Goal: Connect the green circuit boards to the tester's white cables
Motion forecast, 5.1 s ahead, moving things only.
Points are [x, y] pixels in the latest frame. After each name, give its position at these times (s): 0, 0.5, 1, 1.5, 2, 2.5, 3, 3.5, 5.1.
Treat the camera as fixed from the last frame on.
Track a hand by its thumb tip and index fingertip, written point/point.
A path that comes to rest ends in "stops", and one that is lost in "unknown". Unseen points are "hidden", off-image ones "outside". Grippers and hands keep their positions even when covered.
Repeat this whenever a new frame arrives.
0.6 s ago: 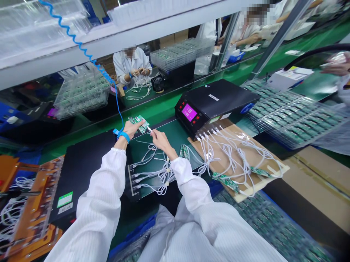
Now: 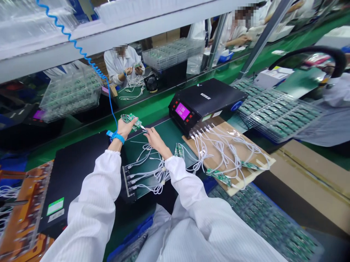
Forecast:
green circuit board: [136, 124] [144, 128] [144, 129] [146, 130] [147, 130] [148, 131] [147, 130] [148, 130] [138, 133]
green circuit board: [130, 119] [141, 127] [141, 127] [142, 128] [144, 129] [145, 130] [143, 128] [144, 129] [129, 129]
green circuit board: [129, 119] [140, 127] [140, 127] [142, 128] [144, 129] [145, 130] [143, 128] [144, 129] [127, 128]
green circuit board: [126, 118] [139, 126] [140, 127] [142, 128] [143, 129] [145, 130] [143, 128] [144, 129] [125, 127]
left hand: [139, 118]/[135, 119] [148, 131]/[142, 129] [150, 134]/[143, 130] [150, 135]/[146, 132] [150, 135]/[146, 132] [150, 136]/[147, 133] [154, 135]/[150, 132] [156, 134]/[151, 132] [131, 126]/[126, 123]
right hand: [145, 133]/[142, 129] [145, 132]/[147, 131] [151, 137]/[147, 133] [154, 130]/[153, 131] [150, 133]/[149, 134] [150, 134]/[149, 135] [155, 133]/[154, 133] [155, 133]/[154, 134] [138, 142]/[134, 141]

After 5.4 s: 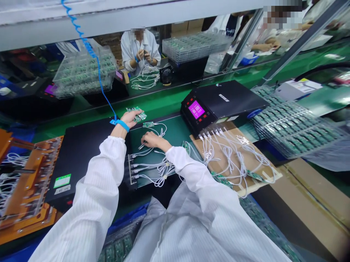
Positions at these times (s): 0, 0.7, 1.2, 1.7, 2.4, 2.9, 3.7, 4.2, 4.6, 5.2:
green circuit board: [141, 116] [145, 113] [145, 112] [145, 116] [148, 118] [149, 119] [148, 116] [149, 116] [150, 117] [144, 126]
green circuit board: [137, 114] [140, 112] [139, 111] [139, 111] [143, 113] [147, 114] [147, 114] [147, 115] [148, 116] [132, 110]
green circuit board: [133, 111] [135, 110] [134, 108] [135, 110] [141, 112] [146, 113] [146, 114] [147, 115] [148, 117] [129, 107]
white cable: [147, 154] [153, 148] [153, 147] [152, 149] [154, 148] [155, 147] [155, 147] [152, 149] [153, 149] [150, 149]
right hand: [145, 143]/[142, 144] [152, 121]/[152, 121] [153, 120]/[152, 119] [153, 121]/[151, 121] [160, 119]/[157, 118] [160, 118]/[157, 119] [160, 118]/[156, 118] [159, 119]/[158, 120] [157, 121]/[157, 122] [144, 124]/[143, 119]

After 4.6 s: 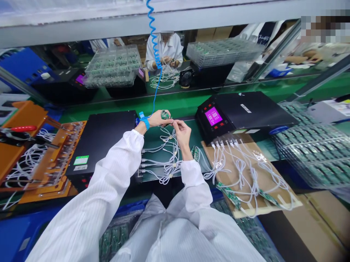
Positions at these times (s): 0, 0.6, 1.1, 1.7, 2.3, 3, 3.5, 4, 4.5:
green circuit board: [166, 116] [159, 123] [161, 123] hidden hidden hidden hidden hidden hidden
green circuit board: [165, 115] [151, 107] [157, 111] [164, 122] [169, 123] [169, 125] [170, 126] [171, 120] [179, 123]
green circuit board: [165, 115] [149, 103] [155, 109] [161, 116] [161, 117] [161, 118] [163, 119] [165, 116] [174, 120]
white cable: [164, 147] [161, 147] [173, 140] hidden hidden hidden hidden hidden hidden
left hand: [175, 122]/[168, 119] [155, 88]/[155, 98] [157, 100]/[160, 102] [166, 118]/[165, 117] [169, 121]/[165, 118] [169, 122]/[165, 118] [168, 122]/[165, 119] [173, 118]/[166, 115] [186, 127]/[178, 123]
right hand: [173, 121]/[172, 122] [160, 122]/[159, 117] [152, 141]/[147, 131] [170, 142]/[168, 141] [174, 136]/[172, 137] [175, 135]/[173, 136] [176, 134]/[173, 135] [177, 136]/[174, 133] [186, 130]/[182, 128]

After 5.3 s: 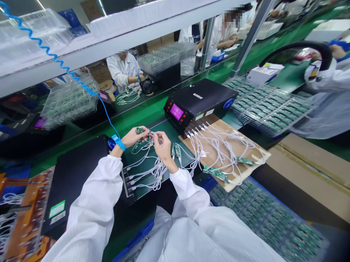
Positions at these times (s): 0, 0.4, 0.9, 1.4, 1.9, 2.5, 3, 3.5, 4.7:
green circuit board: [143, 133] [143, 133] [143, 134] [143, 133] [144, 134] [145, 133] [144, 141] [142, 150] [142, 150]
green circuit board: [139, 131] [140, 131] [140, 132] [140, 132] [140, 133] [142, 132] [136, 134] [136, 140] [147, 139]
left hand: [151, 133]/[148, 135] [152, 134]/[148, 135] [152, 135]/[149, 136] [151, 136]/[149, 137] [152, 137]/[148, 138] [154, 137]/[149, 137] [146, 138]/[143, 138] [143, 145]/[140, 142] [153, 137]/[153, 138]
right hand: [155, 134]/[154, 135] [154, 134]/[152, 133] [153, 135]/[152, 135] [153, 136]/[151, 136] [152, 136]/[150, 136] [153, 135]/[151, 136] [150, 147]/[149, 148] [155, 160]/[152, 157] [157, 151]/[157, 153]

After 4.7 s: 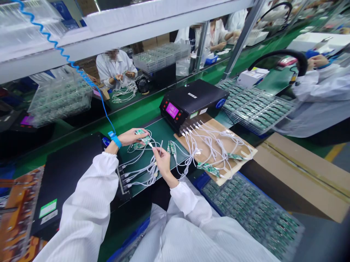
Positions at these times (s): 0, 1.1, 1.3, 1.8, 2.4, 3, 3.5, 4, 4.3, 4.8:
green circuit board: [143, 136] [143, 135] [142, 135] [142, 135] [141, 136] [141, 136] [145, 141] [146, 147] stops
left hand: [150, 134]/[149, 135] [149, 134]/[149, 135] [149, 137]/[149, 136] [148, 143]/[148, 137] [145, 147]/[146, 143] [146, 143]/[149, 137] [143, 141]/[148, 139] [147, 154]/[150, 148] [149, 152]/[150, 149] [150, 152]/[151, 150]

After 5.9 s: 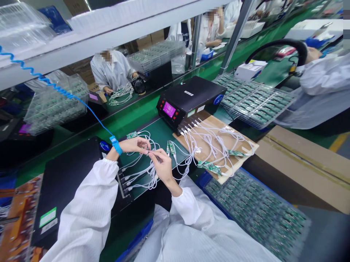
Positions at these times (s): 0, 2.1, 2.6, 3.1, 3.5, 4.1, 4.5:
green circuit board: [144, 146] [144, 147] [143, 150] [141, 150] [139, 157] stops
white cable: [153, 175] [153, 173] [152, 174] [152, 174] [154, 170] [150, 186] [150, 186]
left hand: [148, 154]/[149, 151] [148, 156]/[147, 152] [142, 161]/[145, 155] [137, 156]/[142, 154] [100, 198]/[97, 185] [103, 205]/[96, 196] [102, 207]/[97, 197]
right hand: [149, 154]/[146, 153] [152, 145]/[150, 153] [146, 146]/[143, 155] [144, 149]/[141, 153] [141, 153]/[142, 157] [151, 177]/[147, 166] [150, 190]/[146, 178]

